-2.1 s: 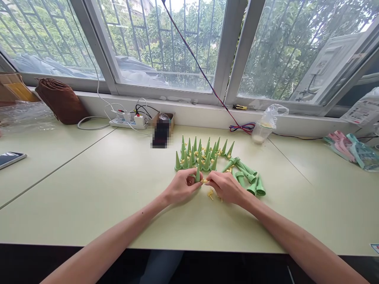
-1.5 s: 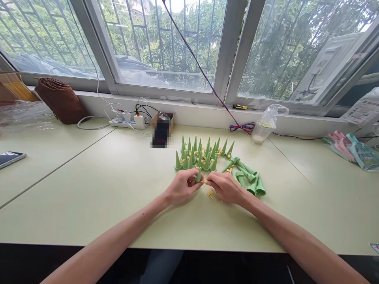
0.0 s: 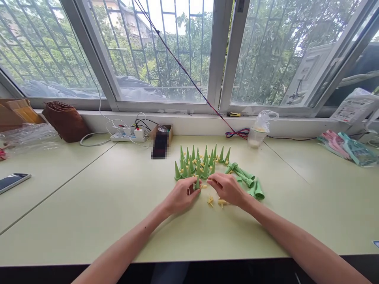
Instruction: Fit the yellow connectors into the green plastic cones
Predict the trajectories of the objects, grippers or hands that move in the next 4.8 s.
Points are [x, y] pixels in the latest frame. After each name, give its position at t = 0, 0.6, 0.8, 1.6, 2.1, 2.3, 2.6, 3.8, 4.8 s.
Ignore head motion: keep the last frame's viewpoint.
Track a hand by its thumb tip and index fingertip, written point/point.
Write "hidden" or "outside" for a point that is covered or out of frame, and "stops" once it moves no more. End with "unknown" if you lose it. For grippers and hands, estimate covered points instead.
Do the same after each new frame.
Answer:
green plastic cone: [197, 184] [195, 190] [195, 189] [198, 178] stops
left hand: [200, 190]/[201, 187] [198, 183]/[196, 182] [198, 183]/[196, 183] [198, 189]/[197, 194] [200, 188]/[201, 190] [199, 188]/[201, 190] [202, 189]/[193, 198] [202, 200]/[209, 199] [202, 199]/[208, 200]
right hand: [209, 181]/[209, 184] [213, 177]/[210, 178] [214, 177]/[213, 179] [215, 182]/[217, 183] [216, 185]/[218, 184] [218, 181]/[220, 184] [221, 173]/[224, 178] [233, 174]/[223, 175] [228, 177]/[224, 180]

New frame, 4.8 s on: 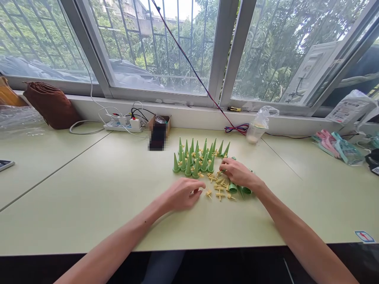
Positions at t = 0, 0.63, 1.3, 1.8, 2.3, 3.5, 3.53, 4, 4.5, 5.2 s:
green plastic cone: [226, 168] [226, 169] [223, 169] [207, 179] [199, 181] [198, 184] [198, 184] [198, 184] [198, 183] [197, 179]
yellow connector: hidden hidden hidden hidden hidden hidden hidden [219, 188] [221, 190] [206, 176]
left hand: [199, 192]/[205, 192] [210, 199]/[209, 194] [219, 207]/[223, 199] [206, 185]/[206, 173] [200, 186]/[198, 186] [200, 184]/[192, 187] [200, 184]/[193, 188] [200, 184]/[198, 187] [200, 185]/[199, 187] [202, 177]/[200, 180]
right hand: [225, 171]/[221, 174] [224, 163]/[221, 164] [222, 162]/[221, 159] [211, 176]/[206, 169] [214, 173]/[210, 172] [222, 196]/[221, 195] [222, 193]/[221, 193] [218, 181]/[218, 181] [222, 194]/[220, 197] [212, 177]/[207, 180]

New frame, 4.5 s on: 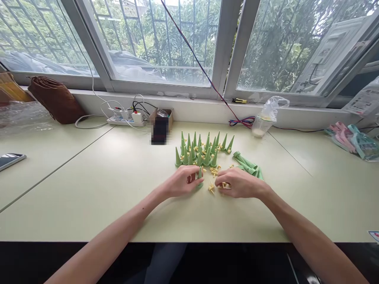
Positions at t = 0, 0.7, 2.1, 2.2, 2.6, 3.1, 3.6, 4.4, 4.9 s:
yellow connector: [223, 185] [208, 171] [206, 171] [206, 171] [206, 172] [206, 173] stops
left hand: [202, 180]/[201, 181] [204, 171]/[202, 174] [204, 168]/[202, 172] [204, 168]/[202, 172] [204, 169]/[203, 171] [205, 171]/[203, 173] stops
right hand: [224, 188]/[222, 192] [214, 172]/[209, 174] [209, 174]/[209, 174] [209, 174]/[209, 174] [209, 173]/[208, 175] [208, 173]/[210, 178] [208, 173]/[211, 180] [207, 174]/[209, 179] [208, 176]/[204, 176]

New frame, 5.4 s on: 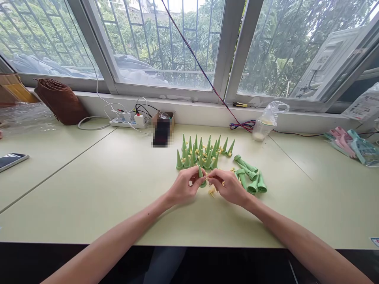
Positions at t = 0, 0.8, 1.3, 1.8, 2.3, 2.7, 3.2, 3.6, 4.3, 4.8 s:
right hand: [210, 178]/[209, 182] [207, 181]/[207, 181] [207, 180]/[208, 183] [208, 183]/[203, 179] [207, 183]/[206, 185] [207, 184]/[208, 187] [207, 184]/[208, 186] [207, 184]/[213, 190] stops

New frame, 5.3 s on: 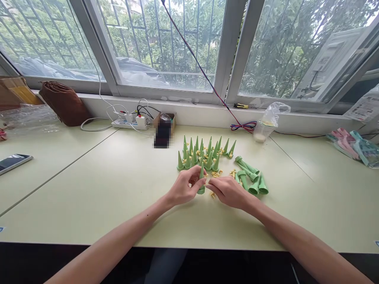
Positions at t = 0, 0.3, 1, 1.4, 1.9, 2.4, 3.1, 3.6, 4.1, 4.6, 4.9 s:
left hand: [206, 179]/[206, 178] [206, 179]/[205, 179] [207, 180]/[205, 180] [207, 178]/[204, 180] [205, 173]/[202, 173] [205, 172]/[203, 172] [205, 171]/[202, 172] [205, 172]/[203, 173] [205, 173]/[203, 173] stops
right hand: [208, 185]/[215, 193] [208, 185]/[215, 193] [209, 185]/[216, 193] [210, 183]/[216, 191] [208, 185]/[205, 180] [209, 184]/[205, 181] [209, 185]/[207, 182] [209, 186]/[207, 182] stops

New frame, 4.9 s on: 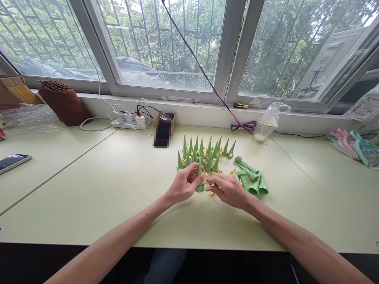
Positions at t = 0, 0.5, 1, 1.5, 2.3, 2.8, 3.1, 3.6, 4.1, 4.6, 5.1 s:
left hand: [206, 175]/[203, 175] [208, 179]/[207, 177] [209, 186]/[210, 179] [208, 181]/[207, 175] [207, 180]/[205, 174] [208, 181]/[206, 177] [208, 183]/[207, 178] [207, 183]/[206, 179] [207, 178]/[204, 174] [207, 178]/[205, 173] [209, 185]/[209, 179]
right hand: [208, 187]/[207, 185] [210, 183]/[211, 189] [213, 178]/[221, 189] [210, 179]/[208, 177] [212, 180]/[207, 178] [211, 181]/[207, 180] [210, 182]/[210, 184] [211, 182]/[214, 189] [209, 183]/[208, 178] [210, 183]/[208, 182] [212, 180]/[217, 189]

